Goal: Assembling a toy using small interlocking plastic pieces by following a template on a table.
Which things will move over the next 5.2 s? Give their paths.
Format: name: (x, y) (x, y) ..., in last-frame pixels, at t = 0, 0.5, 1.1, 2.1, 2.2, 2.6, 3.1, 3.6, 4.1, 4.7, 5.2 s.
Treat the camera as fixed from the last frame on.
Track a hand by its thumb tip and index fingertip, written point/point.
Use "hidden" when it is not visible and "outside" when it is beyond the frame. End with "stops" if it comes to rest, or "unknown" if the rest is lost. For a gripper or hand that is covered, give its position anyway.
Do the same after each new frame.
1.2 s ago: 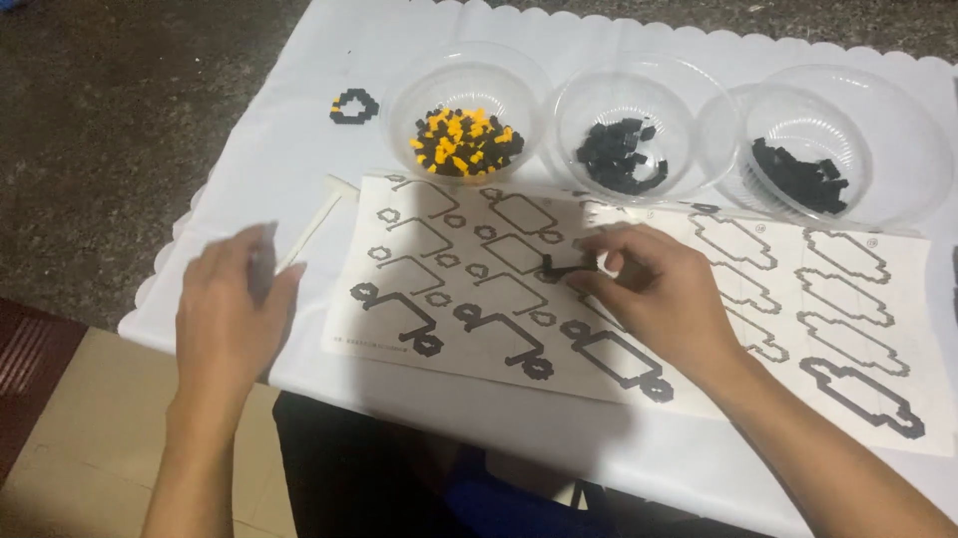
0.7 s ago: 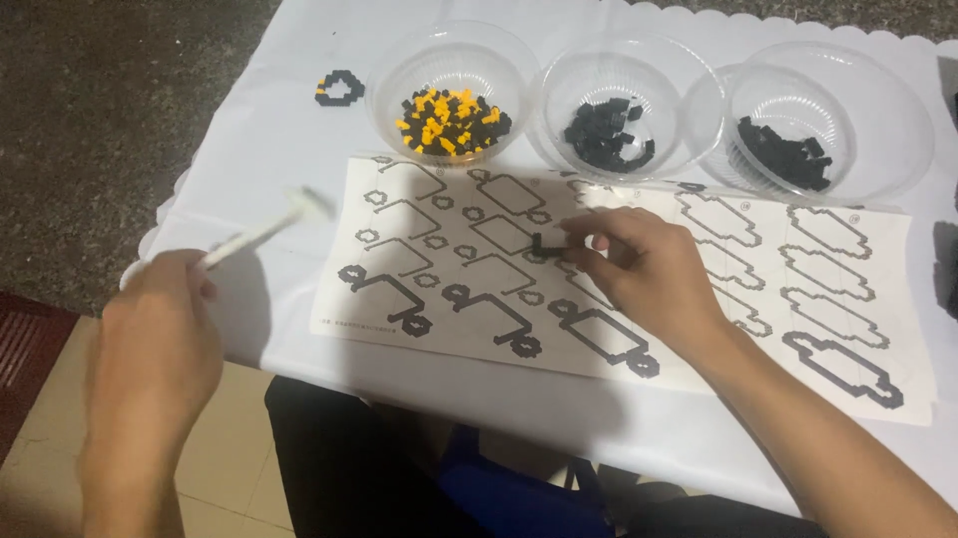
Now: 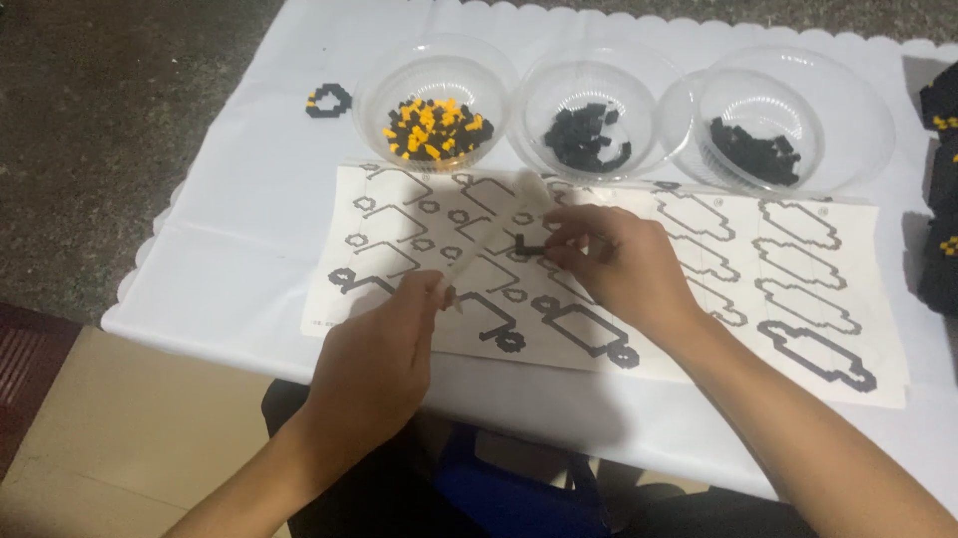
small white plastic hammer: (482, 239) (465, 239) (468, 250) (453, 225) (396, 190) (271, 201) (294, 224) stops
small black U-shaped brick assembly: (542, 250) (545, 245) (544, 247) (550, 240) (552, 236) (552, 234) (553, 214) (641, 153) (634, 155) stops
left hand: (436, 302)/(437, 301) (426, 293)/(430, 294) (424, 300)/(431, 307) (423, 279)/(419, 268) (355, 247)/(354, 242) (247, 237)/(245, 249) (420, 156)/(442, 151) (637, 180)/(643, 134) (621, 175)/(627, 136) stops
right hand: (559, 251)/(554, 221) (559, 253)/(552, 218) (557, 252)/(551, 216) (575, 244)/(569, 204) (570, 244)/(568, 200) (572, 241)/(564, 202) (584, 232)/(584, 181) (665, 162)/(682, 125) (661, 166)/(674, 137) (659, 170)/(669, 143) (658, 171)/(669, 146)

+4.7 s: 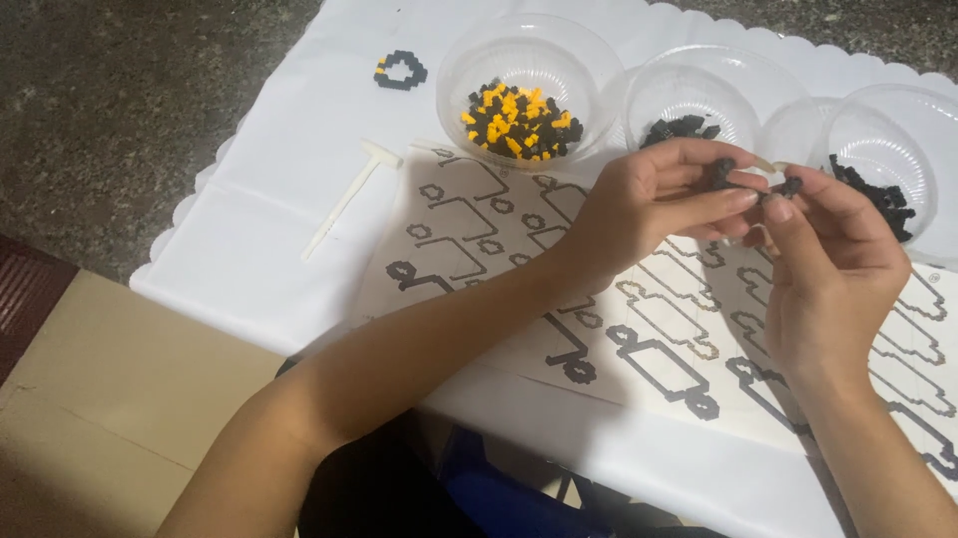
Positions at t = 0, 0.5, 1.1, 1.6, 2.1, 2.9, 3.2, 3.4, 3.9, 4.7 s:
left hand: (745, 205)/(758, 166) (747, 202)/(758, 164) (747, 196)/(751, 162) (741, 192)/(747, 156) (743, 194)/(748, 157) (745, 196)/(750, 159) (744, 197)/(751, 161) (736, 202)/(737, 164) (741, 199)/(738, 161) (740, 197)/(740, 169)
right hand: (776, 202)/(792, 173) (775, 203)/(792, 176) (769, 201)/(786, 170) (761, 200)/(779, 169) (761, 199)/(776, 169) (760, 199)/(775, 171) (757, 201)/(774, 172) (753, 206)/(774, 172) (752, 206)/(770, 168) (763, 208)/(775, 172)

